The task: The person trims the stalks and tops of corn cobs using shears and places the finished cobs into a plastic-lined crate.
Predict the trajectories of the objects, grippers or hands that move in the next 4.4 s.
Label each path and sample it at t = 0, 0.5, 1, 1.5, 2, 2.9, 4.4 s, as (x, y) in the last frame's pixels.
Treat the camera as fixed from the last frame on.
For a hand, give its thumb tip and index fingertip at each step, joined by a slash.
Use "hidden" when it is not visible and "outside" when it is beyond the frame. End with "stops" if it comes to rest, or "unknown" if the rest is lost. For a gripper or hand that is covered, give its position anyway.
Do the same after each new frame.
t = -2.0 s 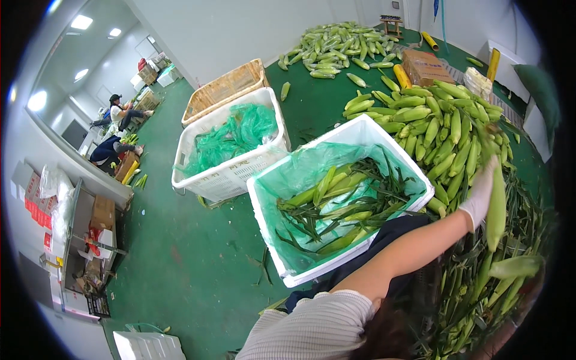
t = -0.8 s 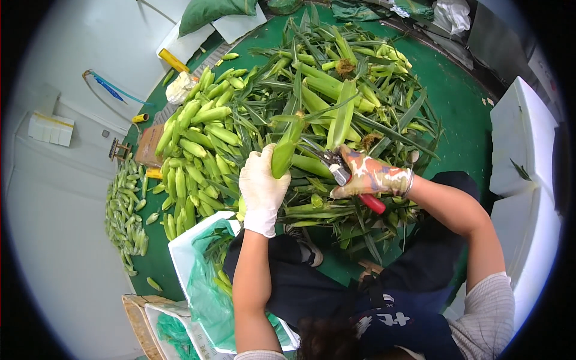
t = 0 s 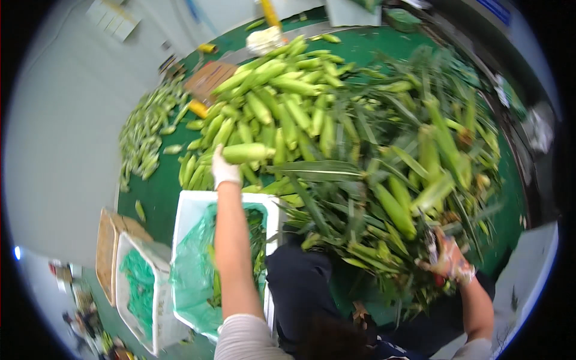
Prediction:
red-handled shears: (434, 254) (448, 243) (480, 189) (443, 209) (449, 198) (446, 238) (442, 224)
green corn cob: (246, 153) (220, 91) hidden hidden hidden hidden hidden
green corn cob: (252, 264) (252, 264) (252, 264) (261, 261) (251, 255) (125, 225) (365, 157)
left hand: (229, 150)/(224, 144) (194, 120)/(194, 122) (231, 274)/(230, 274) (272, 258)/(262, 254) (253, 242)/(258, 248) (140, 247)/(157, 239) (318, 114)/(324, 117)
right hand: (418, 263)/(432, 230) (435, 247)/(443, 221) (478, 195)/(482, 178) (435, 216)/(444, 196) (446, 197)/(454, 178) (427, 240)/(445, 203) (425, 235)/(435, 223)

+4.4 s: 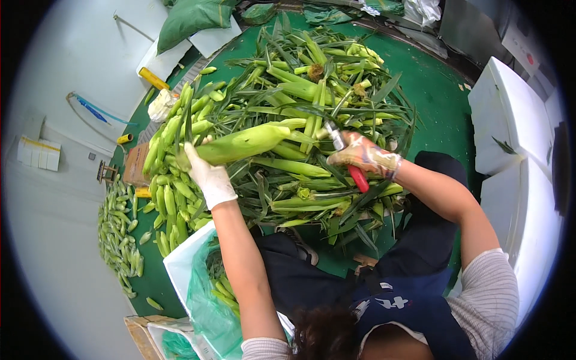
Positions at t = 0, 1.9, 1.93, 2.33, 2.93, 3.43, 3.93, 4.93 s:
red-handled shears: (340, 146) (352, 178) (347, 182) (323, 128) (341, 131) (396, 124) (390, 158) (387, 183)
green corn cob: (239, 145) (272, 194) (269, 193) (180, 182) (156, 145) hidden hidden hidden
green corn cob: hidden hidden hidden hidden hidden (252, 283) (232, 280) (232, 303)
left hand: (188, 141)/(197, 138) (265, 219)/(285, 182) (263, 219)/(285, 184) (166, 170)/(173, 166) (142, 194)/(146, 186) (260, 285)/(257, 284) (224, 274)/(216, 272) (209, 293)/(203, 294)
right hand: (327, 164)/(337, 149) (348, 196)/(338, 177) (345, 207)/(332, 186) (320, 145)/(325, 118) (342, 145)/(338, 111) (382, 133)/(377, 101) (389, 170)/(380, 129) (386, 205)/(383, 169)

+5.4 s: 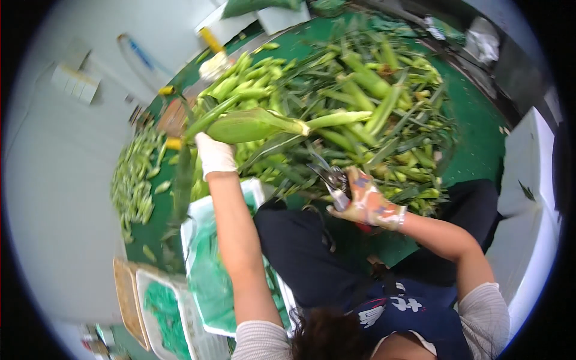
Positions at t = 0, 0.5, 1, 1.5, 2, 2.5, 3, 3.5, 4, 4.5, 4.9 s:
red-handled shears: (338, 193) (388, 134) (390, 131) (400, 133) (391, 148) (406, 122) (392, 158) (422, 101) (409, 136) (422, 135) (414, 146)
green corn cob: (245, 127) (335, 111) (349, 115) (323, 119) (352, 123) (353, 144) (343, 155) (306, 147) hidden hidden hidden
green corn cob: hidden hidden hidden hidden hidden hidden hidden hidden (225, 245) (225, 255) (238, 253)
left hand: (197, 121)/(209, 112) (297, 95)/(308, 97) (326, 69)/(338, 82) (307, 86)/(308, 94) (362, 130)/(351, 121) (365, 121)/(363, 120) (352, 138)/(356, 130) (292, 107)/(301, 107) (196, 113)/(203, 110) (235, 257)/(232, 257) (243, 239)/(235, 236)
right hand: (334, 208)/(348, 172) (381, 145)/(390, 138) (377, 145)/(379, 124) (395, 140)/(402, 137) (388, 165)/(395, 143) (401, 138)/(403, 144) (384, 179)/(382, 166) (408, 117)/(407, 119) (404, 151)/(402, 145) (419, 138)/(416, 141) (405, 151)/(405, 138)

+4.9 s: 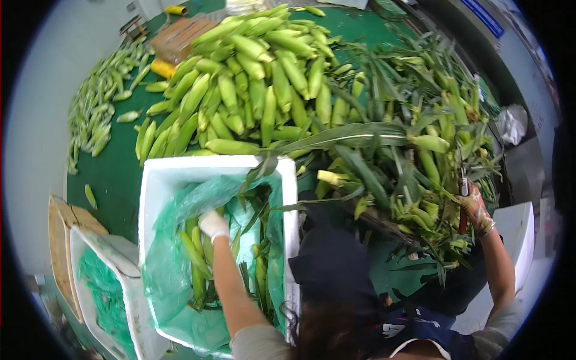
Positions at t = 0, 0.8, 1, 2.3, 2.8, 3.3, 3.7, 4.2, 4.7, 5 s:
red-handled shears: (464, 193) (430, 197) (439, 180) (487, 145) (457, 189) (479, 195) (480, 202) (495, 168) (447, 213) (462, 218)
green corn cob: (209, 241) (439, 90) (456, 114) (434, 135) (468, 157) (472, 188) (485, 184) (500, 203) (299, 68) hidden
left hand: (214, 220)/(205, 213) (291, 25)/(314, 18) (348, 49)/(359, 43) (366, 49)/(377, 63) (467, 161)/(448, 132) (443, 201)/(450, 165) (453, 194)/(446, 161) (463, 181)/(447, 183) (298, 53)/(297, 53) (194, 86)/(199, 87)
right hand: (455, 195)/(456, 181) (422, 215)/(432, 186) (438, 190)/(433, 173) (482, 149)/(491, 141) (452, 207)/(458, 178) (474, 210)/(472, 186) (473, 219)/(468, 214) (484, 182)/(477, 185) (445, 230)/(453, 204) (453, 223)/(457, 195)

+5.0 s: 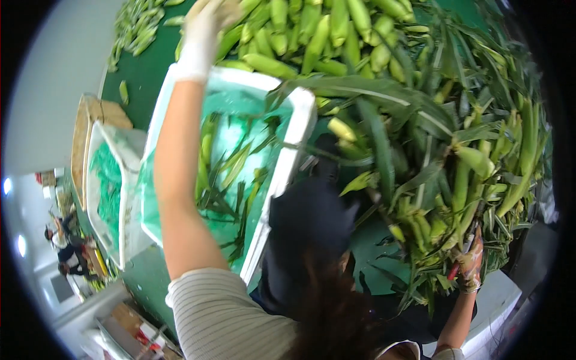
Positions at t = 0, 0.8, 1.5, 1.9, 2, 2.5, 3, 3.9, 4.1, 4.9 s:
red-handled shears: (464, 249) (472, 253) (509, 243) (499, 232) (502, 234) (507, 232) (493, 262) (538, 217) (552, 204) (489, 215)
green corn cob with thick stalk: (203, 175) (192, 177) (535, 174) (529, 184) (533, 190) (539, 202) (536, 150) (511, 116) (432, 47) (526, 195)
left hand: (214, 6)/(221, 7) (211, 181)/(194, 171) (512, 175)/(541, 143) (497, 189)/(534, 147) (502, 194)/(539, 147) (519, 188)/(541, 181) (513, 147)/(533, 148) (451, 27)/(459, 37) outside (516, 200)/(515, 163)
right hand: (454, 248)/(473, 221) (463, 250)/(487, 223) (499, 247)/(517, 232) (490, 243)/(501, 227) (493, 248)/(506, 225) (497, 246)/(508, 224) (488, 268)/(503, 260) (532, 208)/(547, 203) unknown

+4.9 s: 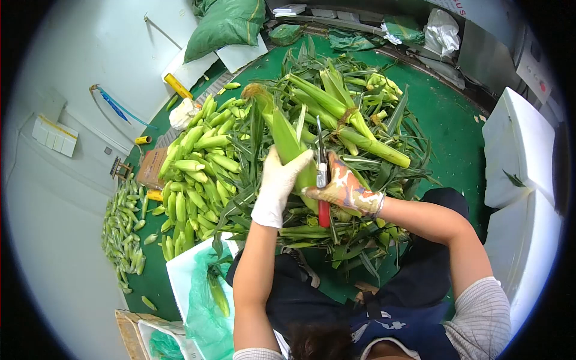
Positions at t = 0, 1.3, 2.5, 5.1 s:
red-handled shears: (322, 175) (348, 202) (381, 170) hidden
green corn cob with thick stalk: (290, 151) (281, 190) hidden hidden
slender green corn cob: (219, 295) (219, 295) (219, 295) (253, 178)
left hand: (304, 155)/(294, 143) (293, 184)/(292, 169) (191, 210)/(195, 210) (223, 150)/(215, 156)
right hand: (306, 195)/(318, 162) (347, 223)/(350, 195) (381, 186)/(383, 165) unknown

